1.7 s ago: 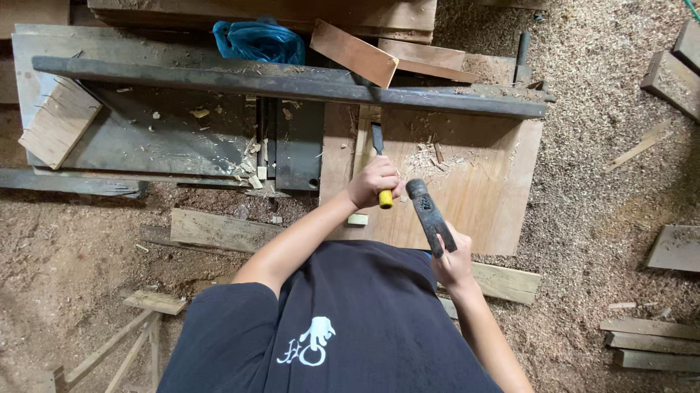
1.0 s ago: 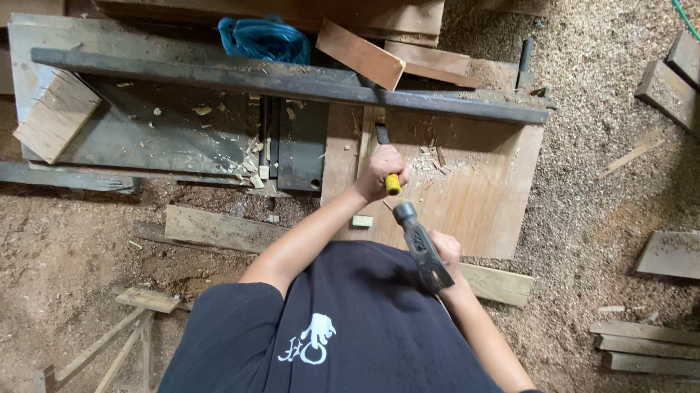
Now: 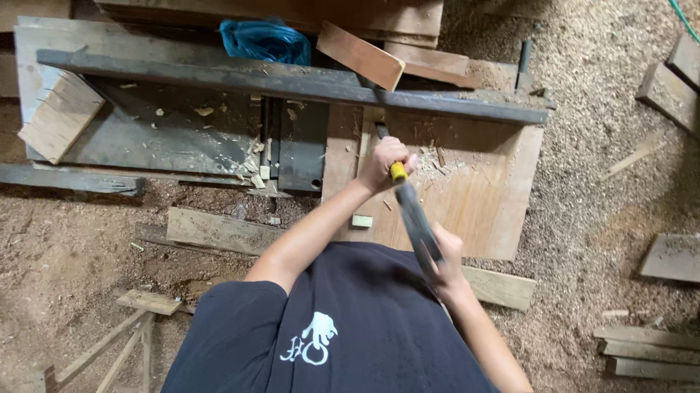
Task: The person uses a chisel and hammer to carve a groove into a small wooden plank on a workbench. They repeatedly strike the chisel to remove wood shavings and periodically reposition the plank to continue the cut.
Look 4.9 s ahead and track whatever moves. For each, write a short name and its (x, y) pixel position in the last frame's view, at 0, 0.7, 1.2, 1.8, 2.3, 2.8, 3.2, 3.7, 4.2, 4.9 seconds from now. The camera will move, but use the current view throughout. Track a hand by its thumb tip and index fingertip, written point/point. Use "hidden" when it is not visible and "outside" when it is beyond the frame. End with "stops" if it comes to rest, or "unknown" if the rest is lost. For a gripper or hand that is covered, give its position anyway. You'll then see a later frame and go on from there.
yellow-handled chisel: (390, 153) (379, 160) (374, 162) (385, 154) (389, 153) (388, 151) (388, 158) (384, 156) stops
claw hammer with wooden handle: (420, 229) (425, 216) (417, 215) (418, 217) (418, 216) (413, 210) (411, 215) (421, 221) (415, 233) (420, 242)
left hand: (414, 159)/(399, 165) (395, 191)/(384, 186) (396, 175)/(381, 180) (407, 169)/(392, 174) (410, 170)/(395, 174) (413, 159)/(399, 168) (408, 179)/(396, 181) (407, 170)/(391, 173) (405, 170)/(388, 175) (403, 164)/(388, 170)
right hand: (414, 237)/(420, 238) (427, 229)/(428, 233) (421, 227)/(423, 230) (420, 231)/(419, 227) (407, 234)/(415, 234) (425, 230)/(422, 232) (417, 234)/(419, 232) (425, 233)/(426, 236) (413, 242)/(421, 242) (414, 242)/(420, 240)

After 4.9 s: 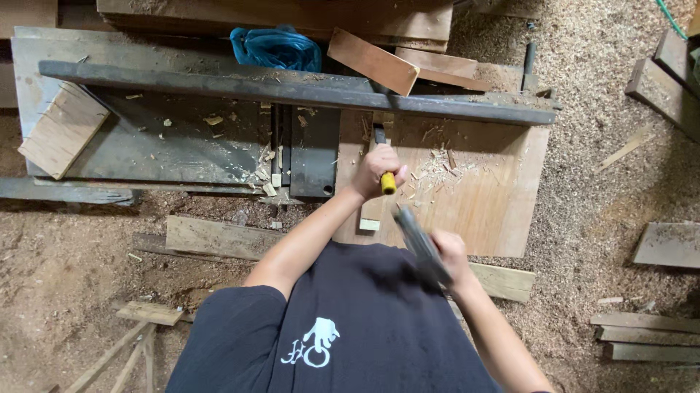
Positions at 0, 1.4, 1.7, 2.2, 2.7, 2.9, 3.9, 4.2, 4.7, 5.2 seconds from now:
yellow-handled chisel: (384, 159) (379, 157) (380, 162) (396, 159) (394, 161) (392, 158) (392, 155) (388, 170) (392, 171) (392, 176)
claw hammer with wooden handle: (423, 247) (405, 225) (421, 217) (425, 219) (443, 263) (418, 220) (412, 217) (419, 217) (437, 228) (440, 219)
left hand: (404, 169)/(389, 175) (399, 178)/(383, 182) (394, 195)/(388, 190) (418, 175)/(403, 177) (417, 171)/(403, 175) (413, 173)/(399, 176) (412, 172)/(400, 175) (401, 199)/(398, 195) (410, 190)/(403, 184) (413, 197)/(399, 198)
right hand: (417, 247)/(423, 245) (406, 236)/(413, 240) (430, 234)/(433, 236) (434, 234)/(435, 237) (432, 247)/(434, 246) (424, 232)/(427, 237) (418, 232)/(420, 229) (423, 231)/(427, 236) (431, 244)/(426, 237) (426, 231)/(428, 234)

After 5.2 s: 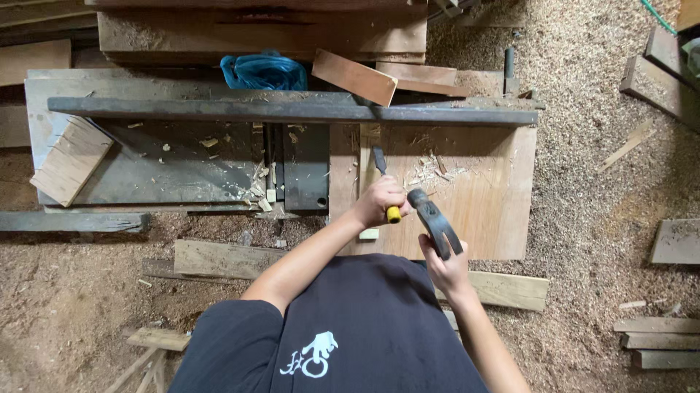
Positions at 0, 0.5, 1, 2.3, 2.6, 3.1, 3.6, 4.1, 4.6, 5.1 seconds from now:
yellow-handled chisel: (386, 187) (384, 176) (383, 169) (380, 170) (378, 168) (380, 164) (379, 159) (379, 165) (372, 167) (371, 178)
claw hammer with wooden handle: (436, 225) (434, 230) (414, 239) (414, 245) (408, 241) (421, 242) (420, 238) (424, 218) (424, 214) (431, 218)
small pale wooden plank with groove: (369, 180) (369, 180) (369, 180) (369, 180) (369, 180) (369, 180) (383, 173) (373, 181) (365, 175) (364, 171)
left hand: (409, 206)/(395, 207) (406, 192)/(392, 196) (408, 186)/(391, 192) (400, 187)/(386, 193) (398, 184)/(385, 190) (397, 184)/(383, 187) (397, 173)/(385, 173) (399, 189)/(387, 172) (386, 200)/(378, 182) (364, 197)/(370, 192)
right hand: (423, 237)/(425, 241) (424, 239)/(425, 248) (414, 249)/(425, 252) (414, 245)/(427, 249) (411, 249)/(424, 247) (416, 253)/(429, 241) (421, 246)/(433, 246) (426, 229)/(431, 233) (430, 230)/(437, 235) (434, 230)/(439, 240)

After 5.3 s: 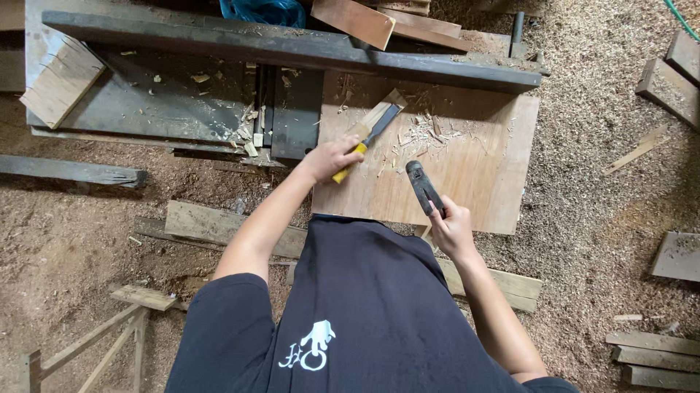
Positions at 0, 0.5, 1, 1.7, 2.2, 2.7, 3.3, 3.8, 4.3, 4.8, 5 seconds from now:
yellow-handled chisel: (365, 144) (371, 144) (351, 132) (348, 169) (355, 175) (349, 172) (355, 143) (390, 156) (399, 151) stops
small pale wooden plank with groove: (357, 133) (351, 130) (351, 129) (348, 121) (350, 120) (350, 123) (348, 100) (341, 100) stops
left hand: (350, 159)/(358, 157) (367, 167)/(370, 155) (344, 150)/(353, 147) (352, 180)/(349, 180) (362, 181)/(361, 176) (356, 183)/(354, 178) (356, 147)/(362, 146) (393, 165)/(398, 157) (401, 161)/(409, 154) stops

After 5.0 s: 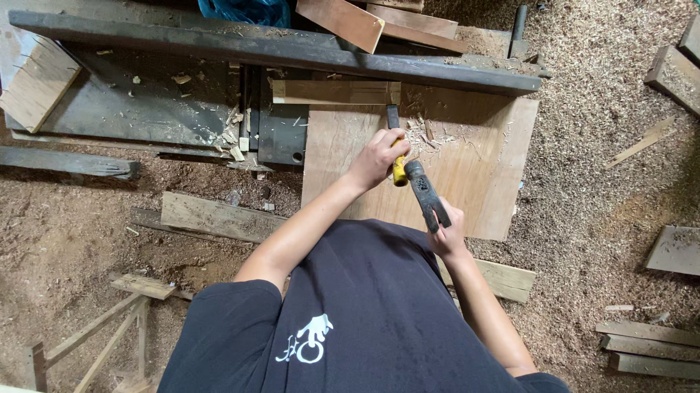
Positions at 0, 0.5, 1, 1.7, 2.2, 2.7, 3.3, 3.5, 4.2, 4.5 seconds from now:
claw hammer with wooden handle: (428, 198) (428, 199) (429, 201) (423, 221) (420, 217) (429, 205) (428, 203) (429, 202) (415, 210) (415, 223)
left hand: (398, 155)/(406, 148) (397, 157)/(407, 148) (399, 156)/(406, 148) (398, 148)/(403, 142) (411, 166)/(404, 158) (394, 175)/(403, 169) (407, 165)/(395, 157) (406, 168)/(396, 159) (414, 161)/(396, 154) (414, 161)/(396, 154)
right hand: (428, 207)/(428, 212) (428, 209)/(429, 214) (430, 211)/(430, 214) (418, 222)/(430, 225) (420, 220)/(429, 217) (429, 212)/(435, 210) (427, 213)/(434, 209) (428, 211)/(435, 209) (411, 226)/(433, 217) (405, 229)/(424, 218)

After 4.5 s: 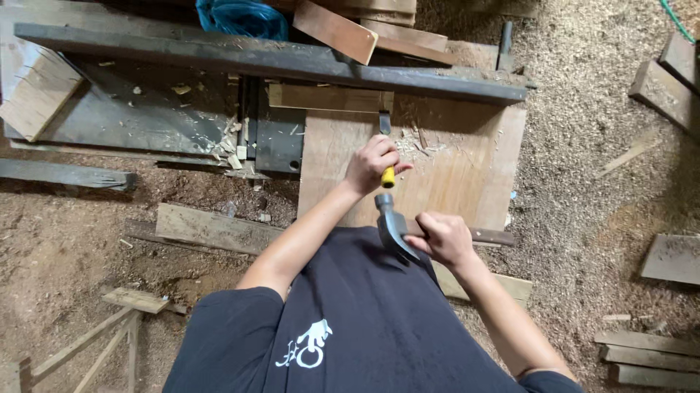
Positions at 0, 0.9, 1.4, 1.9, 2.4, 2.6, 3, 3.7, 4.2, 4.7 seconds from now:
claw hammer with wooden handle: (412, 228) (417, 217) (419, 223) (418, 225) (421, 224) (423, 222) (407, 210) (412, 203) (424, 208) (414, 208)
left hand: (410, 167)/(393, 161) (410, 160)/(392, 156) (409, 153)/(393, 154) (405, 149)/(393, 150) (404, 147)/(393, 148) (406, 148)/(394, 150) (406, 146)/(394, 150) (405, 151)/(394, 153) (397, 169)/(393, 169) (388, 183)/(393, 172)
right hand: (402, 234)/(422, 223) (413, 223)/(437, 216) (412, 232)/(433, 216) (410, 234)/(428, 214) (413, 233)/(429, 214) (412, 225)/(434, 213) (409, 219)/(433, 214) (409, 214)/(430, 209) (418, 214)/(428, 207) (412, 219)/(425, 206)

